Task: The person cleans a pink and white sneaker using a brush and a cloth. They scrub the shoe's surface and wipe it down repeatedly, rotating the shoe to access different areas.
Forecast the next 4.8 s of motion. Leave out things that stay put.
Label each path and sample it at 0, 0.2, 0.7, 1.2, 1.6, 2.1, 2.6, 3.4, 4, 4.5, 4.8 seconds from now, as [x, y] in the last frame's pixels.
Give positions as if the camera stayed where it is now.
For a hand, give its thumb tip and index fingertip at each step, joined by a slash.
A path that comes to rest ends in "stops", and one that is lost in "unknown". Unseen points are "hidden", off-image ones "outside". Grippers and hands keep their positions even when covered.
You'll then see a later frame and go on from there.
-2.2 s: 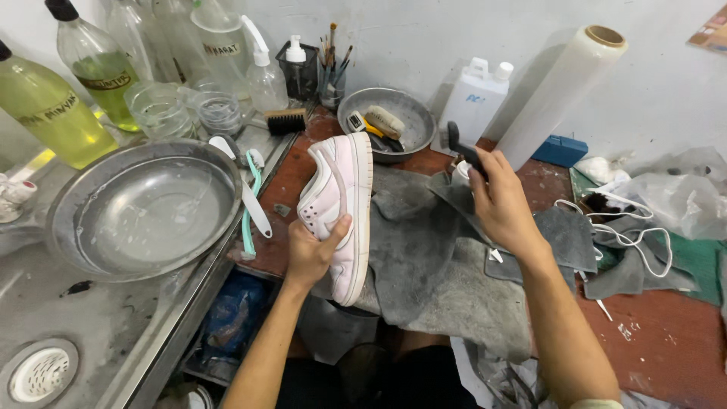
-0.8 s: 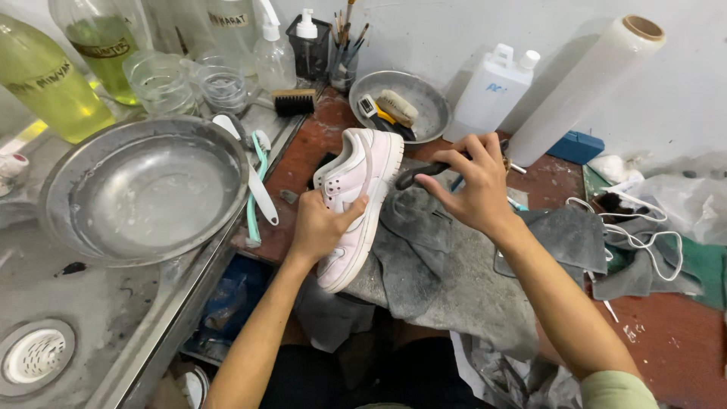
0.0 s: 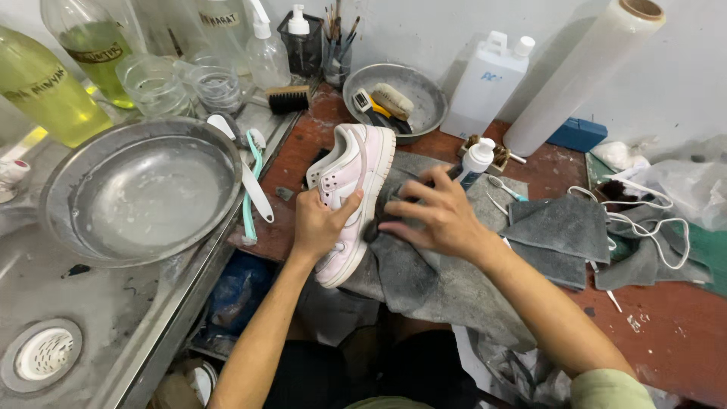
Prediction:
pink and white sneaker: [353, 200] [351, 199] [354, 203] [353, 200] [338, 197] [321, 200] [338, 176] [302, 180] [342, 192] [388, 222] [354, 241]
black handled scrubbing brush: [392, 212] [391, 221] [403, 203] [402, 203] [403, 207] [433, 203] [386, 171] [427, 208] [445, 207] [457, 232] [402, 234]
grey wiping cloth: [407, 259] [407, 259] [407, 259] [407, 259] [407, 259] [398, 238] [382, 230] [409, 269] [446, 259] stops
left hand: [359, 196]/[349, 208] [357, 196]/[344, 214] [366, 193]/[347, 215] [365, 189]/[349, 210] [353, 170]/[343, 195] [329, 191]/[325, 198] [358, 194]/[352, 206] [331, 192]/[319, 194] [373, 193]/[346, 199] [395, 213]/[360, 188] [371, 303]/[378, 220]
right hand: [382, 223]/[389, 215] [379, 238]/[385, 228] [389, 213]/[394, 202] [375, 238]/[379, 227] [381, 223]/[387, 210] [416, 217]/[425, 202] [385, 160]/[382, 150] [416, 225]/[424, 214] [443, 242]/[420, 202] [392, 287]/[422, 210] [376, 298]/[379, 241]

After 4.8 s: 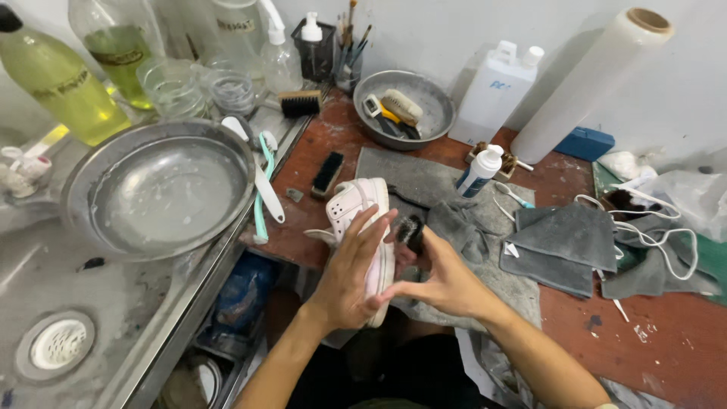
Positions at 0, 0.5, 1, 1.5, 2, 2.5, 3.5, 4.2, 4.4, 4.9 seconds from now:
pink and white sneaker: [363, 241] [364, 233] [364, 261] [360, 237] [380, 237] [392, 239] [386, 239] [388, 241] [385, 240] [391, 233]
black handled scrubbing brush: [410, 235] [429, 208] [232, 184] [315, 103] [479, 191] [464, 265] [460, 245] [462, 232] [457, 234] [466, 271]
left hand: [380, 301]/[387, 221] [416, 309]/[380, 247] [384, 315]/[374, 265] [399, 280]/[388, 249] [421, 286]/[410, 261] [433, 299]/[426, 284] [406, 291]/[415, 246] [412, 292]/[418, 256] [410, 291]/[415, 256] [417, 278]/[422, 241]
right hand: [383, 297]/[387, 242] [414, 227]/[404, 204] [249, 182]/[247, 188] [332, 123]/[324, 108] [484, 192]/[462, 193] [465, 243]/[469, 260] [457, 223]/[462, 247] [446, 215]/[455, 239] [444, 218]/[455, 237] [464, 250]/[476, 266]

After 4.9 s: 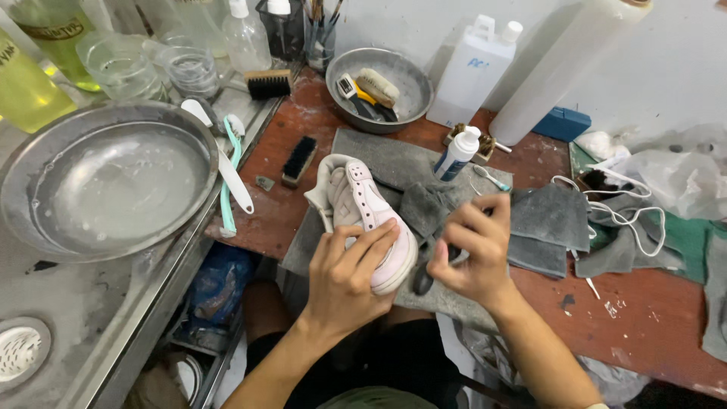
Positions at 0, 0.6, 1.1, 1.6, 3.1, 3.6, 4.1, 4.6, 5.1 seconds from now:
pink and white sneaker: [366, 222] [369, 208] [373, 199] [366, 203] [370, 214] [392, 194] [373, 207] [372, 210] [379, 206]
black handled scrubbing brush: [443, 259] [480, 227] [485, 202] [467, 196] [415, 174] [463, 210] [451, 196] [493, 245] [491, 256]
left hand: [394, 267]/[397, 229] [405, 251]/[403, 210] [413, 237]/[406, 199] [405, 236]/[398, 200] [404, 251]/[399, 216] [411, 257]/[433, 237] [405, 302]/[442, 241] [423, 269]/[432, 278] [428, 263]/[438, 267]
right hand: [440, 237]/[454, 253] [471, 213]/[485, 225] [477, 189]/[491, 206] [459, 180]/[473, 203] [396, 176]/[412, 179] [450, 238]/[433, 163] [440, 217]/[402, 185] [505, 208]/[460, 204] [492, 222]/[491, 224]

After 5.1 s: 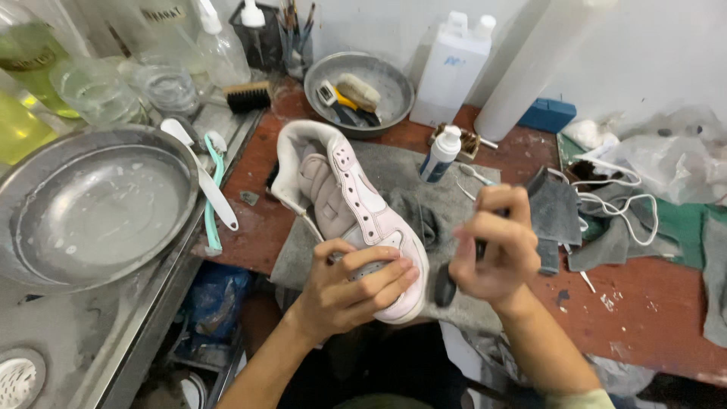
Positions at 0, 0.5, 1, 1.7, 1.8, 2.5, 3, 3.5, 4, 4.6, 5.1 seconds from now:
pink and white sneaker: [352, 218] [339, 213] [340, 213] [322, 204] [331, 204] [355, 215] [370, 197] [371, 200] [395, 156] [381, 189] [385, 219]
black handled scrubbing brush: [466, 261] [503, 231] [504, 215] [472, 275] [444, 273] [482, 187] [461, 165] [465, 163] hidden hidden [465, 153]
grey wiping cloth: [418, 222] [418, 222] [418, 222] [452, 221] [443, 221] [386, 271] stops
left hand: [405, 272]/[414, 276] [384, 250]/[417, 236] [385, 242]/[415, 227] [381, 235]/[400, 201] [399, 231]/[419, 206] [413, 224]/[404, 184] [374, 225]/[385, 167] [378, 226]/[393, 159] [331, 207]/[286, 146] [366, 238]/[322, 159] [382, 267]/[351, 234]
right hand: [465, 227]/[464, 229] [470, 228]/[464, 229] [466, 217]/[467, 221] [448, 247]/[458, 257] [423, 230]/[439, 254] [451, 204]/[451, 165] [444, 170]/[441, 143] [438, 180]/[432, 150] [503, 144]/[466, 119] [472, 149]/[434, 143] [454, 145]/[422, 143]

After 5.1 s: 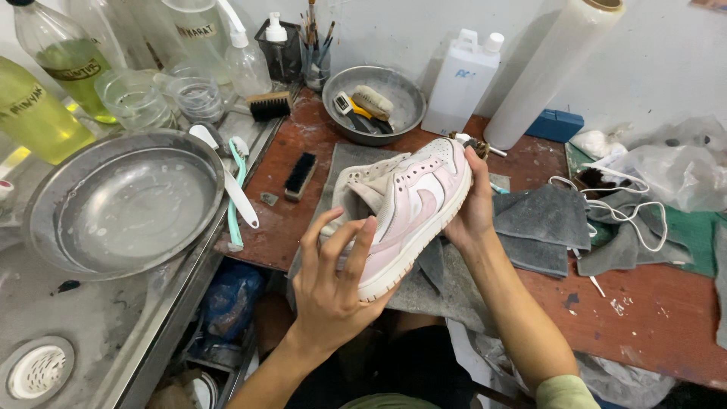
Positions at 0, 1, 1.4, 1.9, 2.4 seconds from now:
pink and white sneaker: [400, 216] [342, 209] [344, 214] stops
black handled scrubbing brush: [477, 151] [469, 213] stops
grey wiping cloth: [427, 264] [406, 244] [570, 208] [535, 226] [535, 226]
left hand: [397, 261]/[371, 224] [334, 253]/[357, 236] [351, 258]/[339, 223] [341, 225]/[352, 208] [355, 227]/[331, 209]
right hand: [466, 149]/[435, 147] [431, 243]/[436, 219] [660, 161]/[660, 160] [379, 243]/[372, 201] [361, 246]/[360, 203]

